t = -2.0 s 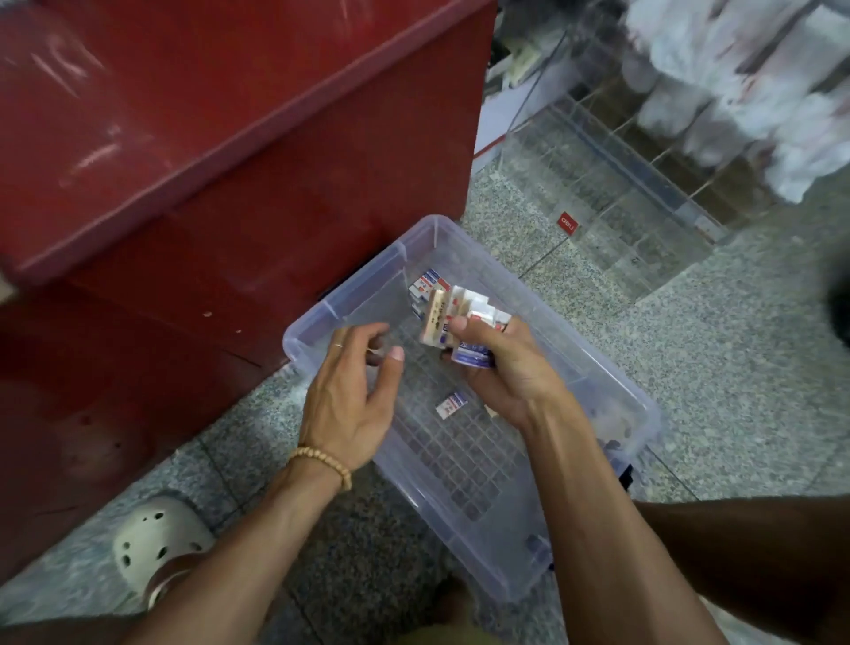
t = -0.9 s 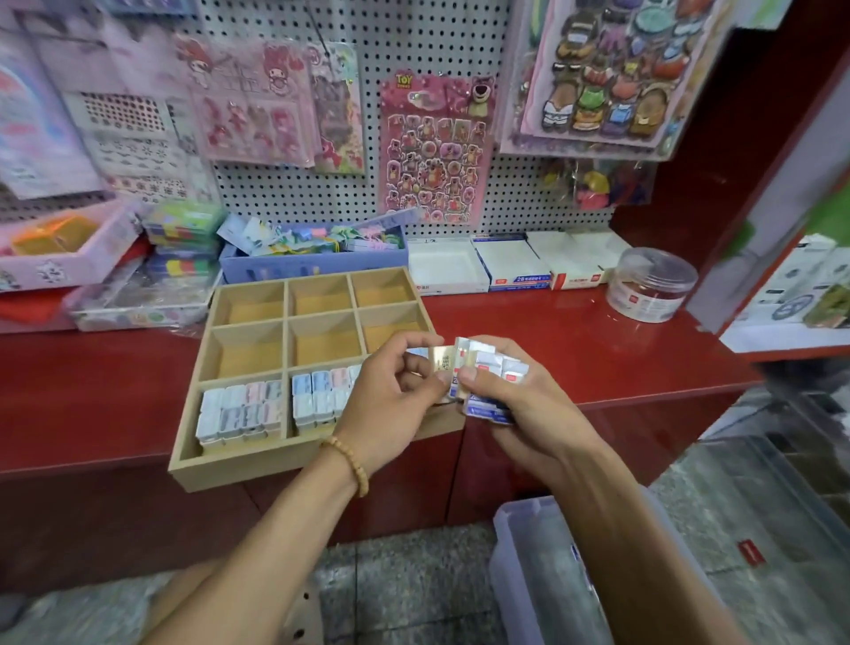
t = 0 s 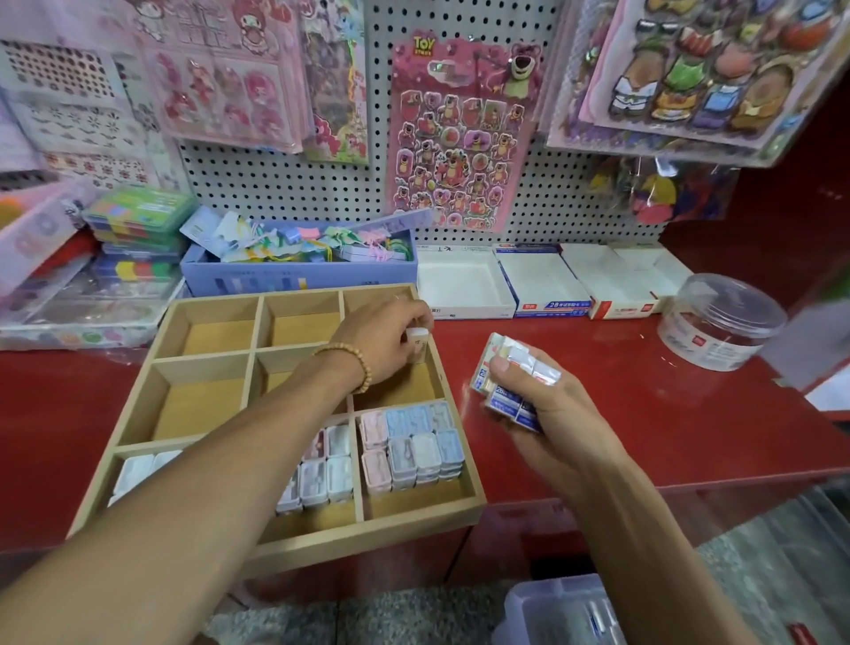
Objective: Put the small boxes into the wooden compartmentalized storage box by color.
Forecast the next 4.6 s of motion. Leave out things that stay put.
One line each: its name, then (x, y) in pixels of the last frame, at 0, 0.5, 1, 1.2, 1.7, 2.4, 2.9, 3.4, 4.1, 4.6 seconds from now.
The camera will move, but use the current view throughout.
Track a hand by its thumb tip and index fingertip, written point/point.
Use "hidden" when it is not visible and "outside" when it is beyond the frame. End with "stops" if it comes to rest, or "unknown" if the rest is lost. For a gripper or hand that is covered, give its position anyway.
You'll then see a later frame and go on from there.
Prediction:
handful of small boxed erasers: (514, 379) (487, 370) (459, 338) (463, 341) (449, 354) (439, 357) (444, 361) (449, 368) (469, 364) (518, 380)
blue and white boxed eraser: hidden hidden (411, 327) (360, 317) (328, 351) hidden hidden hidden (324, 374) hidden
blue and white boxed eraser: hidden hidden hidden hidden hidden (390, 330) (317, 349) (327, 356) hidden hidden
beige boxed eraser: hidden hidden hidden hidden hidden hidden (426, 343) (428, 350) (401, 349) (418, 349)
left hand: (421, 343)/(430, 326) (432, 302)/(437, 293) (411, 316)/(427, 299) (355, 311)/(373, 294) (335, 348)/(338, 335) (398, 347)/(404, 304) (324, 354)/(315, 337) (337, 357)/(328, 332) (394, 340)/(405, 325) (420, 344)/(422, 333)
right hand: (488, 362)/(482, 343) (464, 355)/(452, 335) (426, 314)/(429, 303) (447, 302)/(443, 307) (437, 316)/(424, 319) (409, 323)/(397, 319) (418, 346)/(420, 335) (420, 354)/(421, 344) (433, 372)/(436, 348) (489, 374)/(490, 357)

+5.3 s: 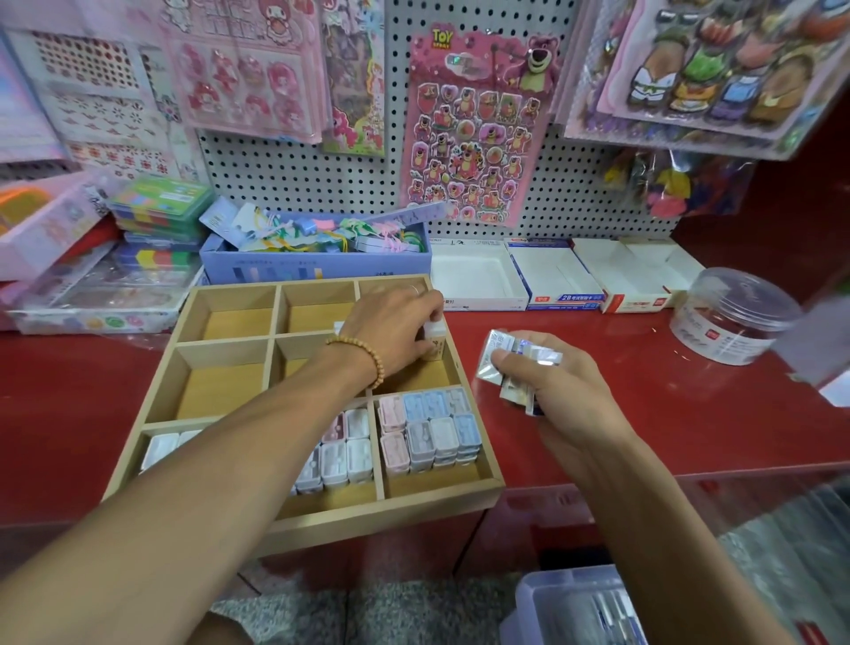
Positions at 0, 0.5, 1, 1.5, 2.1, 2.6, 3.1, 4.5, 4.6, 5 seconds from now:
handful of small boxed erasers: (521, 366) (482, 354) (361, 351) (371, 356) (394, 356) (444, 364) (433, 361) hidden hidden hidden
white boxed eraser: (494, 356) (452, 348) (244, 332) (255, 350) hidden hidden (255, 348) stops
blue and white boxed eraser: hidden hidden (340, 364) (336, 356) (348, 344) (338, 343) (348, 350) hidden hidden hidden
blue and white boxed eraser: hidden hidden hidden hidden hidden (440, 365) (421, 359) (344, 346) (349, 353) (349, 353)
beige boxed eraser: hidden hidden hidden hidden hidden hidden (446, 373) (436, 347) (438, 343) (440, 332)
left hand: (441, 337)/(435, 310) (420, 339)/(443, 308) (246, 347)/(252, 310) (262, 354)/(262, 334) (344, 346)/(344, 332) (341, 343)/(337, 326) (359, 346)/(355, 328) (368, 347)/(364, 322) (388, 316)/(384, 312) (445, 332)/(434, 303)
right hand: (492, 355)/(495, 345) (452, 348)/(454, 337) (327, 314)/(338, 335) (343, 336)/(345, 347) (360, 322)/(362, 336) (432, 368)/(418, 342) (415, 365)/(425, 346) (452, 347)/(461, 337) (456, 345)/(461, 335) (479, 359)/(478, 359)

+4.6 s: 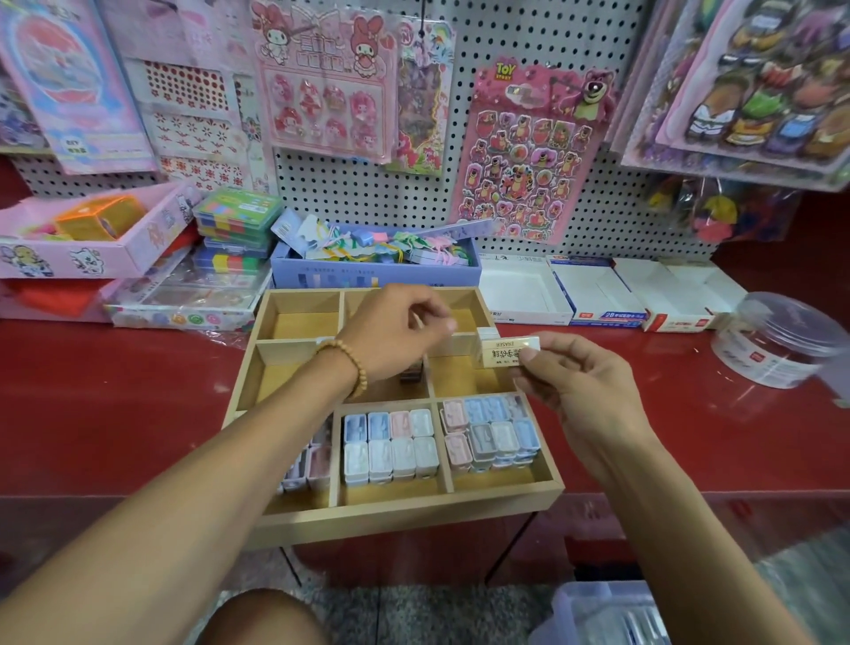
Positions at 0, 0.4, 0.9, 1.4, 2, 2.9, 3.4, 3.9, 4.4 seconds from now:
beige boxed eraser: (509, 351) (506, 340) (491, 345) stops
left hand: (456, 325)/(452, 321) (509, 341)/(501, 314) (501, 348)/(499, 337) (506, 345)/(499, 332) (689, 519)/(691, 516) outside outside outside outside
right hand: (521, 354)/(525, 345) (540, 368)/(539, 368) (618, 411)/(607, 399) (630, 415)/(616, 402) (788, 510)/(776, 491) outside outside outside outside

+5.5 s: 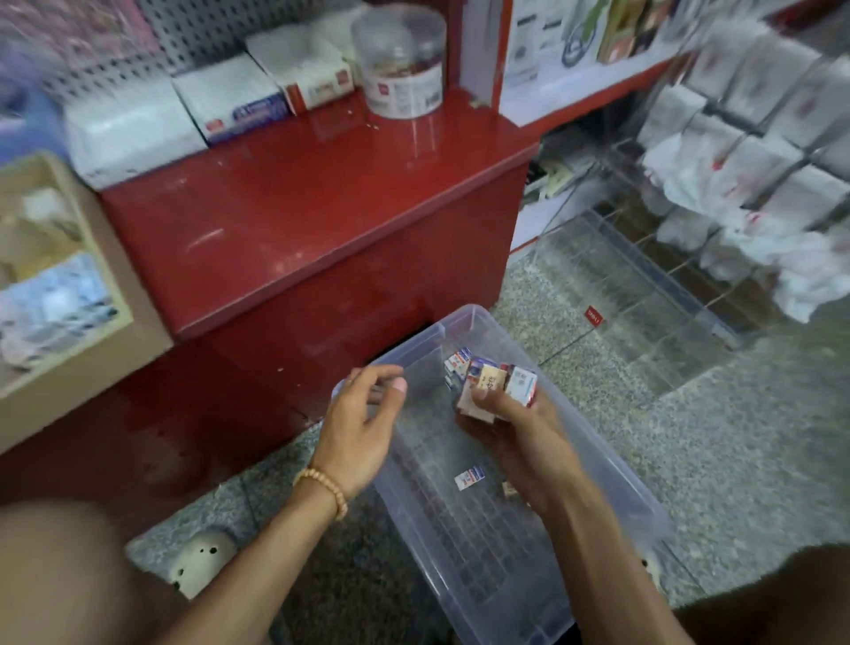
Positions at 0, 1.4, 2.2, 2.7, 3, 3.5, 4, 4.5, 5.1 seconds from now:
handful of assorted boxed erasers: (497, 388) outside outside outside (53, 182) (117, 188) (87, 189) (52, 175) (154, 190)
beige boxed eraser: hidden hidden outside outside outside (64, 229) hidden hidden hidden
pair of beige boxed erasers: hidden hidden hidden outside (13, 187) (79, 196) (49, 198) outside (30, 228)
left hand: (400, 378)/(406, 374) outside outside outside outside (68, 239)/(53, 203) outside/(21, 160) (5, 192)/outside (65, 240)/(44, 223)
right hand: (468, 397)/(474, 371) outside outside outside (22, 205)/(34, 193) (89, 211)/(101, 194) (61, 216)/(66, 195) outside/(42, 194) (117, 210)/(135, 201)

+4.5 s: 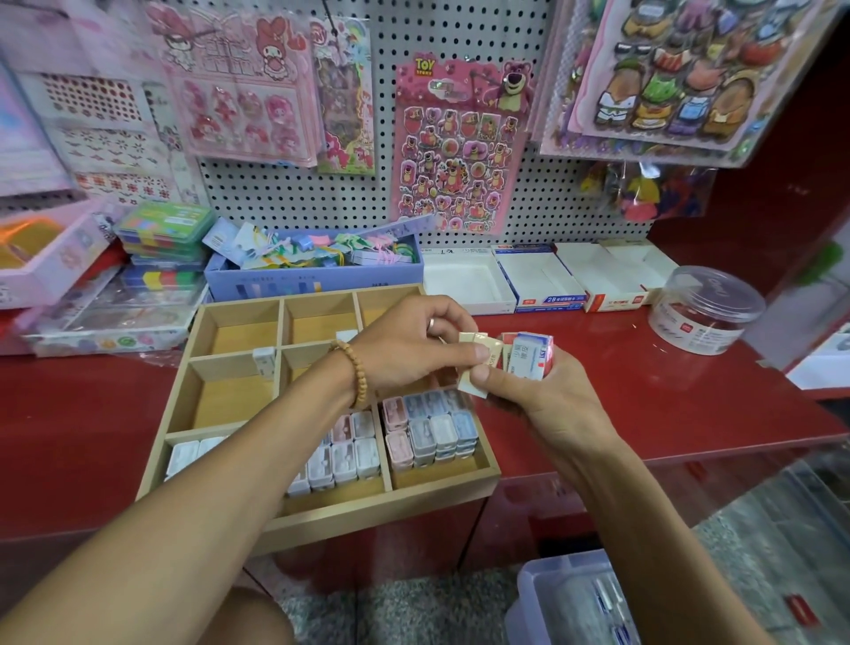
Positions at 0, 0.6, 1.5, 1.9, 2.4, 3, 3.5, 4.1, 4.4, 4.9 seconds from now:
handful of assorted boxed erasers: (527, 358) (561, 378) (544, 371) (499, 354) (422, 343) (366, 318) (362, 322) (362, 315) (357, 309) (363, 304)
pair of beige boxed erasers: (478, 362) (437, 358) (441, 361) (441, 361) hidden hidden hidden hidden hidden hidden
red boxed eraser: hidden (534, 379) (504, 369) (424, 342) (269, 320) (273, 305) (273, 306) (273, 307) (273, 307) hidden
red boxed eraser: hidden hidden hidden hidden hidden (352, 320) (343, 324) (303, 302) (258, 308) (274, 309)
red boxed eraser: hidden hidden hidden hidden hidden hidden (388, 302) (382, 299) (372, 298) (379, 294)
left hand: (482, 352)/(472, 339) (444, 369)/(438, 353) (444, 340)/(442, 343) (413, 351)/(420, 331) (263, 314)/(264, 300) (273, 301)/(275, 293) (272, 275)/(277, 280) (288, 286)/(299, 286) (252, 293)/(257, 290) (273, 314)/(274, 296)
right hand: (471, 371)/(484, 352) (520, 378)/(532, 375) (503, 375)/(508, 374) (449, 353)/(460, 351) (415, 319)/(402, 327) (366, 297)/(354, 304) (356, 302)/(342, 311) (344, 301)/(330, 313) (329, 294)/(332, 307) (335, 284)/(340, 295)

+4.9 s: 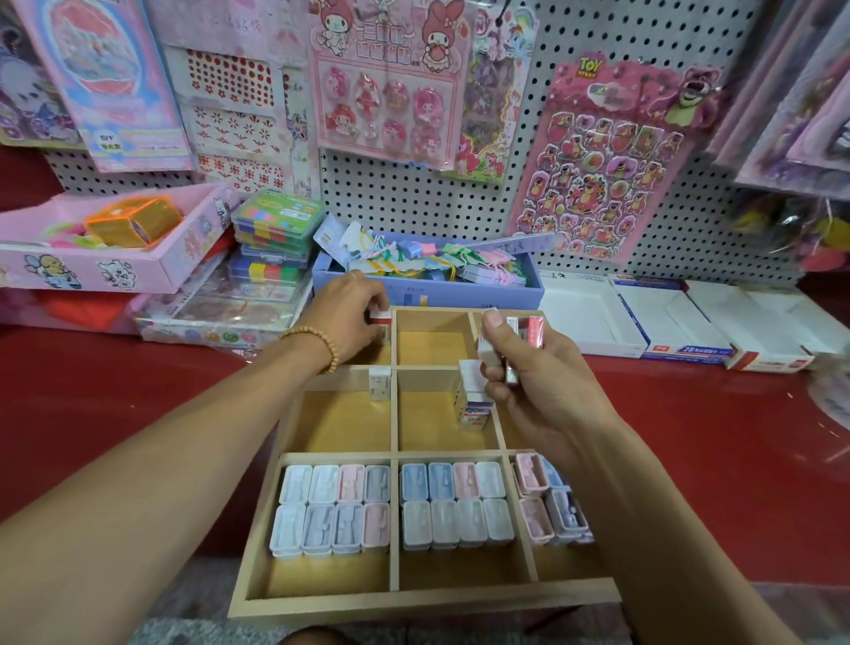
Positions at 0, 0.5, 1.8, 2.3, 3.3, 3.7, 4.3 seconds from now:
handful of assorted boxed erasers: (513, 342) (506, 355) (526, 405) hidden hidden hidden hidden
white boxed eraser: (487, 342) (462, 359) (381, 384) hidden hidden hidden (382, 388)
blue and white boxed eraser: (511, 348) (502, 364) (515, 411) (515, 418) (481, 411) stops
red boxed eraser: (535, 332) (523, 346) (551, 406) (593, 423) (598, 427) (501, 351) (382, 331)
left hand: (379, 326)/(384, 307) (449, 349)/(456, 326) (387, 378)/(387, 360) (516, 421)/(535, 381) (491, 373)/(490, 366) (480, 340)/(485, 314) (383, 322)/(392, 308)
right hand: (483, 313)/(485, 327) (463, 326)/(467, 335) (520, 401)/(506, 378) (552, 393)/(540, 389) (563, 403)/(581, 394) (501, 359)/(498, 355) (550, 326)/(538, 313)

